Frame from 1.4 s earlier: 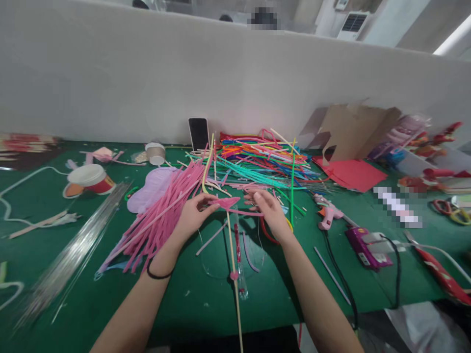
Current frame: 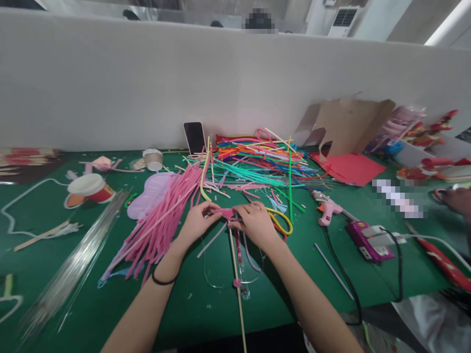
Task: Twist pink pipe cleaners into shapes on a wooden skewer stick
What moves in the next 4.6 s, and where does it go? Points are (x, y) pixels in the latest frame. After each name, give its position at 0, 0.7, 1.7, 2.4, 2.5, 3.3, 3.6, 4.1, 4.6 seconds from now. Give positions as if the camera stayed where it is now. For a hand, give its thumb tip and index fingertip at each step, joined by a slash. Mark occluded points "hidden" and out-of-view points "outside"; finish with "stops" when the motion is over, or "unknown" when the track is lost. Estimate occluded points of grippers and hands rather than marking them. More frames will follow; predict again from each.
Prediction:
left hand: (223, 214)/(220, 211) (223, 218)/(218, 213) (223, 220)/(220, 213) (219, 210)/(217, 206) (219, 212)/(216, 207) (218, 210)/(211, 209) (216, 213)/(218, 218) (219, 210)/(221, 217) (220, 212)/(222, 218)
right hand: (230, 220)/(232, 211) (235, 218)/(235, 221) (232, 218)/(224, 215) (226, 216)/(226, 214) (226, 216)/(225, 213) (224, 218)/(221, 214) stops

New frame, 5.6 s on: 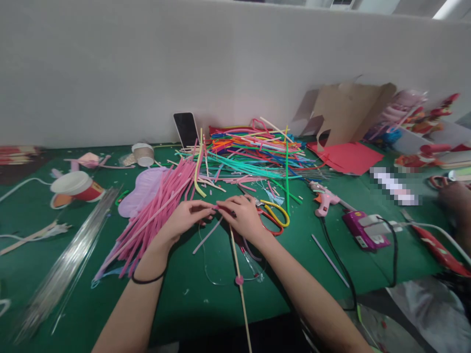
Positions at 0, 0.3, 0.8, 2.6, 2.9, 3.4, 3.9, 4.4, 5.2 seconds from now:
wooden skewer with wire frame and pink pipe cleaner weave: (234, 247) (233, 248) (235, 244) (228, 242) (212, 249) (213, 235) (218, 232) (210, 239) (217, 248)
left hand: (215, 212)/(216, 209) (215, 212)/(215, 211) (217, 210)/(217, 214) (209, 207)/(213, 213) (206, 203)/(209, 210) (191, 192)/(202, 198) (188, 188)/(205, 203) (203, 201)/(203, 200) (210, 207)/(210, 206)
right hand: (221, 211)/(217, 205) (219, 212)/(216, 208) (222, 204)/(220, 205) (220, 196)/(228, 206) (213, 208)/(221, 213) (239, 183)/(231, 193) (243, 196)/(235, 188) (234, 205)/(229, 204) (230, 225)/(228, 218)

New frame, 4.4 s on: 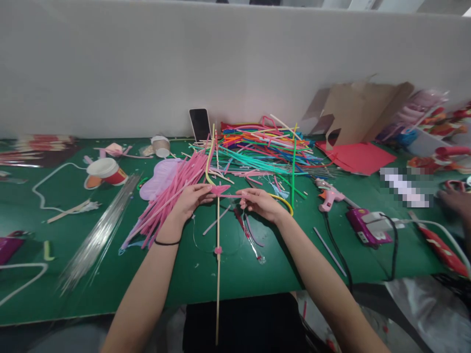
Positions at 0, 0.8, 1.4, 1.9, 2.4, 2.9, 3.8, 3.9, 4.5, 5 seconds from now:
wooden skewer with wire frame and pink pipe cleaner weave: (219, 223) (225, 231) (224, 233) (224, 232) (223, 231) (224, 231) (225, 230) (225, 231) (229, 233) (229, 224)
left hand: (213, 189)/(214, 188) (220, 195)/(219, 195) (222, 198)/(221, 198) (225, 201)/(220, 198) (223, 198)/(220, 198) (223, 198)/(221, 199) (222, 196)/(222, 196) (223, 197)/(223, 197) (230, 197)/(232, 198) (227, 196)/(225, 191)
right hand: (242, 194)/(237, 193) (237, 210)/(235, 205) (239, 197)/(238, 196) (239, 197)/(237, 198) (231, 202)/(225, 202) (232, 203)/(225, 202) (247, 189)/(241, 189) (244, 192)/(238, 196) (241, 178)/(242, 185) (240, 182)/(237, 185)

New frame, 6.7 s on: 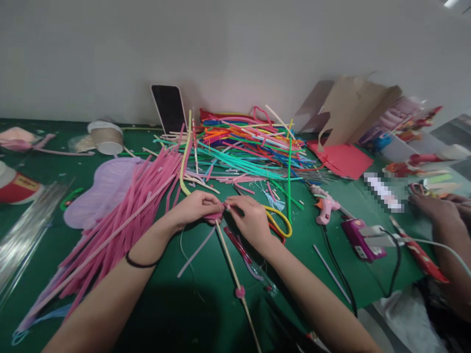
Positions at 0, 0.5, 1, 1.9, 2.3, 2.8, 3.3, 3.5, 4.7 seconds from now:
wooden skewer with wire frame and pink pipe cleaner weave: (227, 255) (225, 256) (224, 261) (225, 257) (224, 256) (227, 248) (228, 250) (227, 246) (228, 244)
scissors with yellow and red handles: (274, 221) (274, 221) (274, 221) (274, 221) (274, 221) (274, 221) (261, 214) (269, 204) (277, 196)
left hand: (227, 208)/(223, 213) (225, 204)/(225, 207) (226, 208)/(222, 206) (224, 207)/(223, 207) (227, 220)/(227, 211) (224, 209)/(221, 208) (222, 210)/(220, 211) (218, 206)/(220, 203) (217, 203)/(222, 193)
right hand: (231, 207)/(223, 206) (238, 192)/(228, 200) (226, 202)/(226, 213) (226, 202)/(229, 212) (228, 200)/(230, 209) (267, 192)/(258, 194) (265, 218)/(271, 217) (277, 211)/(278, 208) (259, 202)/(271, 184)

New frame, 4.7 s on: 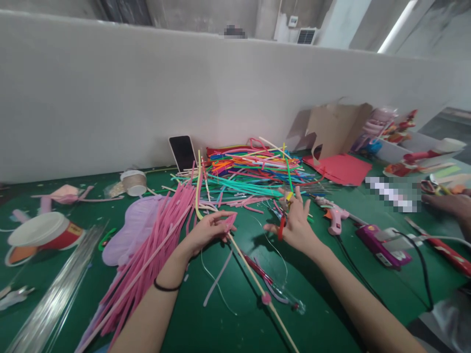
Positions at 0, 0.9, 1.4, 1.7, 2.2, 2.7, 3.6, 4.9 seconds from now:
wooden skewer with wire frame and pink pipe cleaner weave: (247, 265) (247, 260) (249, 257) (245, 255) (246, 256) (244, 259) (245, 262) (245, 265)
scissors with yellow and red handles: (284, 212) (266, 212) (265, 211) (264, 211) (266, 210) (265, 211) (286, 238) (286, 238)
left hand: (232, 226)/(235, 216) (233, 226)/(235, 214) (232, 223)/(232, 212) (230, 223)/(229, 212) (230, 223)/(230, 215) (230, 225)/(230, 215) (232, 226)/(231, 224) (234, 229)/(234, 228)
right hand: (270, 219)/(277, 201) (272, 216)/(270, 208) (269, 217)/(269, 206) (269, 215)/(271, 210) (273, 205)/(273, 204) (273, 208)/(274, 207) (263, 210)/(267, 212) (233, 214)/(237, 222)

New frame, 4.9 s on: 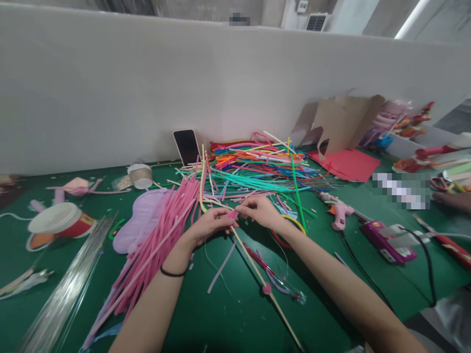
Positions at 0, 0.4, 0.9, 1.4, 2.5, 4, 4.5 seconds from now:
wooden skewer with wire frame and pink pipe cleaner weave: (248, 256) (250, 257) (255, 254) (252, 248) (255, 270) (243, 268) (240, 254)
left hand: (237, 222)/(238, 221) (238, 223)/(238, 222) (238, 222)/(240, 223) (235, 213)/(235, 216) (245, 226)/(241, 231) (212, 175)/(208, 177) (200, 146)/(172, 141)
right hand: (237, 208)/(240, 215) (237, 212)/(238, 215) (234, 215)/(235, 216) (251, 205)/(251, 210) (247, 223)/(248, 228) (242, 217)/(243, 229) (240, 217)/(241, 229)

